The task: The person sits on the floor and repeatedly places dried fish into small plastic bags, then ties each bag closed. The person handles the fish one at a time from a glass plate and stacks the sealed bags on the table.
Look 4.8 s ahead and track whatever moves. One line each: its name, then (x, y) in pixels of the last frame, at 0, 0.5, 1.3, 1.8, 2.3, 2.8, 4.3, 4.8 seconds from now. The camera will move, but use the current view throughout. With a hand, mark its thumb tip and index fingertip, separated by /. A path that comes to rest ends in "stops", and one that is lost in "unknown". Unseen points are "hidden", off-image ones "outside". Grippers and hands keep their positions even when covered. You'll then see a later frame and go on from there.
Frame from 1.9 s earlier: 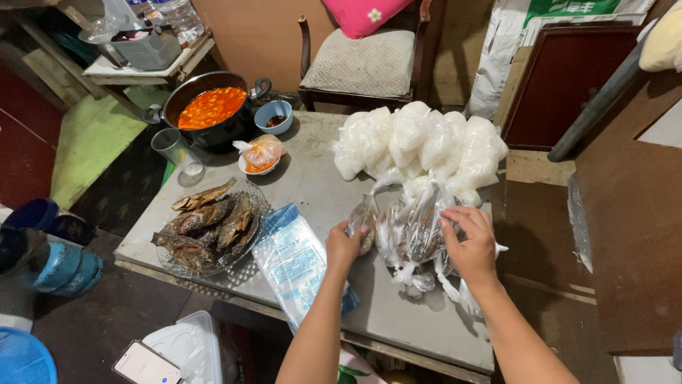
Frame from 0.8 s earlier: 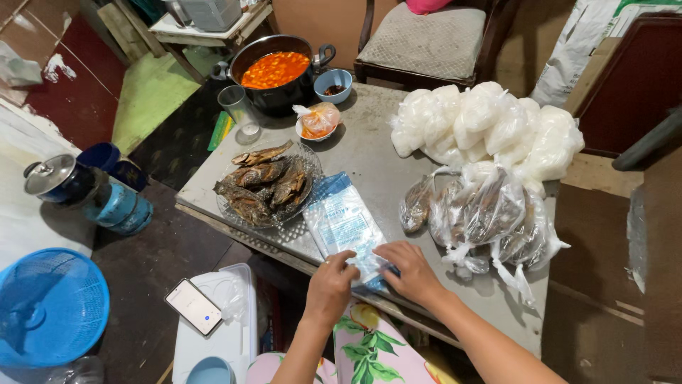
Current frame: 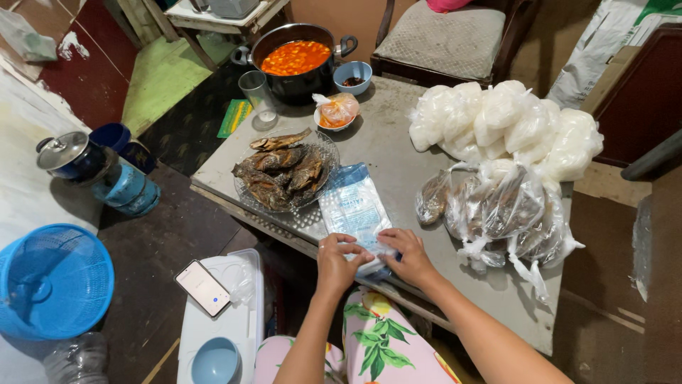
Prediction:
blue pack of plastic bags: (357, 219) (356, 219) (356, 213) (356, 223) (341, 234) stops
clear plastic bag: hidden (360, 246) (331, 243) (301, 262) (329, 275) (341, 302) (296, 291) (302, 293)
left hand: (370, 258)/(362, 253) (367, 259)/(358, 256) (286, 222)/(299, 221) (248, 227)/(262, 221) (276, 243)/(286, 242) (334, 300)/(329, 265) (309, 269)/(312, 271) (311, 264)/(313, 264)
right hand: (383, 257)/(379, 239) (370, 261)/(367, 236) (371, 254)/(367, 234) (380, 263)/(370, 225) (351, 240)/(345, 246) (333, 285)/(332, 277) (319, 275)/(317, 272) (315, 277)/(319, 275)

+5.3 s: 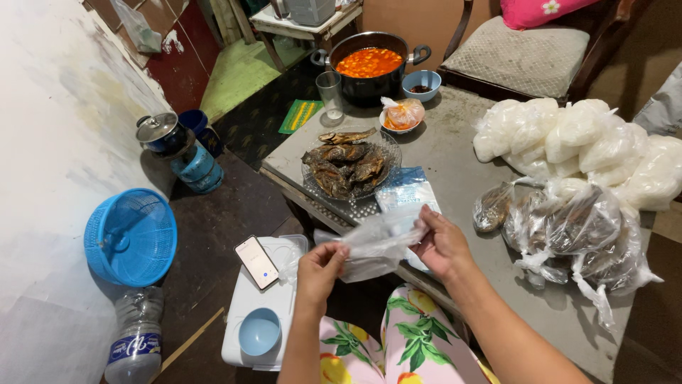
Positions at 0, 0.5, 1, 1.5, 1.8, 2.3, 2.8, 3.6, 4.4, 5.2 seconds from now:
clear plastic bag: (373, 245) (364, 231) (341, 242) (334, 240) (340, 237) (329, 235) (313, 225) (289, 152) (302, 150) (318, 139)
dried fish: (346, 135) (346, 135) (346, 135) (346, 135) (346, 135) (346, 135) (346, 135) (346, 135) (347, 138) (366, 103)
left hand: (348, 246)/(349, 247) (380, 246)/(374, 216) (341, 215)/(357, 208) (298, 219)/(334, 211) (323, 220)/(334, 194) (305, 206)/(322, 179) (301, 167)/(312, 154) (315, 130)/(317, 127) (313, 142)/(310, 143) (341, 123)/(337, 127)
right hand: (427, 206)/(424, 211) (364, 265)/(365, 260) (360, 278)/(364, 266) (364, 262)/(367, 266) (345, 301)/(354, 278) (326, 302)/(336, 294) (353, 218)/(352, 218) (375, 204)/(372, 201) (377, 214)/(374, 213) (383, 207)/(377, 207)

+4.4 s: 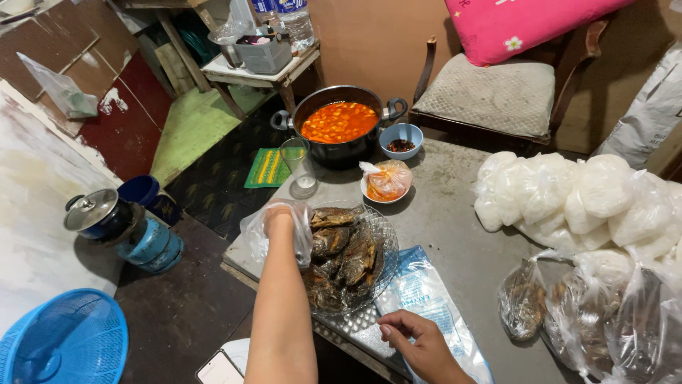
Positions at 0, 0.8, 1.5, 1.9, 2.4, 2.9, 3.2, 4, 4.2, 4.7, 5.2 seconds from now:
clear plastic bag: (276, 233) (296, 237) outside outside outside (440, 380) (412, 335) (402, 343) (429, 357) outside outside
dried fish: (330, 218) (356, 197) outside outside outside outside (407, 368) outside outside outside outside
left hand: (288, 221)/(285, 222) (324, 215)/(318, 218) outside outside outside outside/(367, 368) outside/(370, 367) outside outside outside outside
right hand: (386, 331)/(380, 325) (395, 332)/(386, 329) (407, 373)/(377, 362) outside (448, 374)/(443, 381) (588, 311)/(564, 288) (485, 375)/(451, 374) outside outside outside outside

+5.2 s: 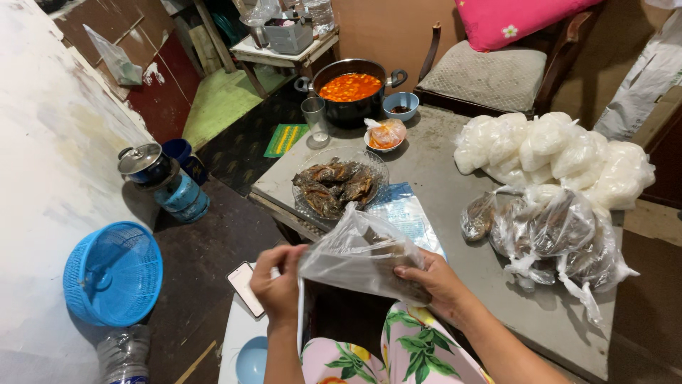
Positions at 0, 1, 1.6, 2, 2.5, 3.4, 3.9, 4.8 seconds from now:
clear plastic bag: (360, 256) (356, 280) (356, 255) (364, 263) (364, 267) (371, 279) (387, 284) (384, 279)
dried fish: (396, 267) (384, 280) (394, 277) (390, 283) (391, 295) (397, 309) (400, 305) (406, 325)
left hand: (302, 249)/(296, 248) (340, 274)/(339, 255) (360, 294)/(362, 263) (357, 243)/(362, 234) (332, 230)/(341, 232) (381, 242)/(386, 242) (379, 234)/(369, 233) (390, 306)/(397, 263)
right hand: (398, 272)/(391, 254) (386, 283)/(380, 269) (398, 259)/(390, 250) (391, 264)/(382, 263) (387, 278)/(380, 269) (381, 280)/(376, 280) (382, 290)/(373, 269) (387, 290)/(376, 291)

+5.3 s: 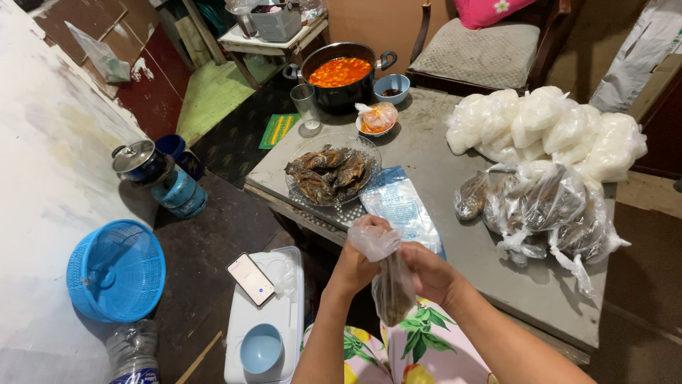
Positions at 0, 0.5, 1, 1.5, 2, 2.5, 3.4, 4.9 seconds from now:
clear plastic bag: (386, 267) (388, 255) (386, 257) (387, 254) (415, 269) (411, 256) (423, 262) (428, 265)
dried fish: (395, 293) (407, 277) (392, 270) (397, 279) (423, 277) (420, 273) (428, 268) (431, 272)
left hand: (390, 249)/(395, 237) (387, 229)/(386, 226) (376, 221)/(375, 213) (358, 203)/(359, 188) (388, 258)/(384, 256) (405, 260)/(397, 234) (393, 247)/(393, 251) (388, 228)/(385, 225)
right hand: (406, 250)/(384, 253) (396, 245)/(384, 237) (386, 247)/(388, 251) (391, 246)/(389, 252) (401, 253)/(397, 256) (404, 246)/(401, 246) (411, 242)/(407, 242) (418, 244)/(413, 240)

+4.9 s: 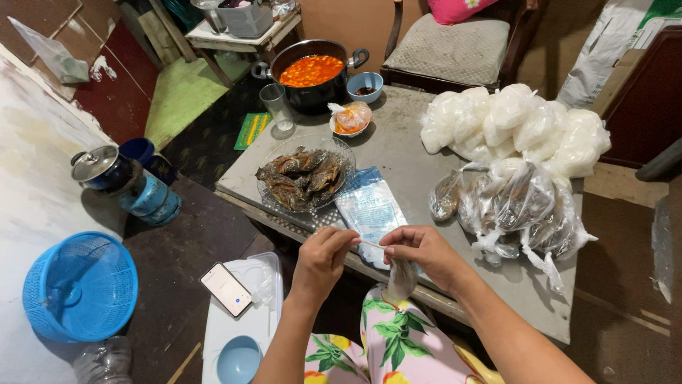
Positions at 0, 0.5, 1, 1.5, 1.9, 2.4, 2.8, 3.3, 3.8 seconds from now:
clear plastic bag: (399, 274) (404, 274) (401, 275) (393, 272) (388, 278) (393, 266) (411, 259) (416, 257) (416, 255)
dried fish: (402, 281) (405, 280) (402, 281) (393, 276) (389, 284) (394, 271) (412, 266) (416, 263) (418, 260)
left hand: (356, 239)/(353, 236) (365, 256)/(369, 237) (362, 239)/(359, 234) (376, 257)/(383, 253) (379, 241)/(370, 231) (386, 246)/(382, 235) (405, 241)/(401, 236) (414, 234)/(410, 227) (409, 221)/(406, 220)
right hand: (389, 251)/(384, 247) (401, 246)/(398, 247) (396, 245)/(393, 248) (391, 246)/(389, 246) (389, 249)/(383, 246) (397, 242)/(395, 238) (410, 233)/(408, 231) (420, 227)/(415, 225) (414, 226)/(412, 222)

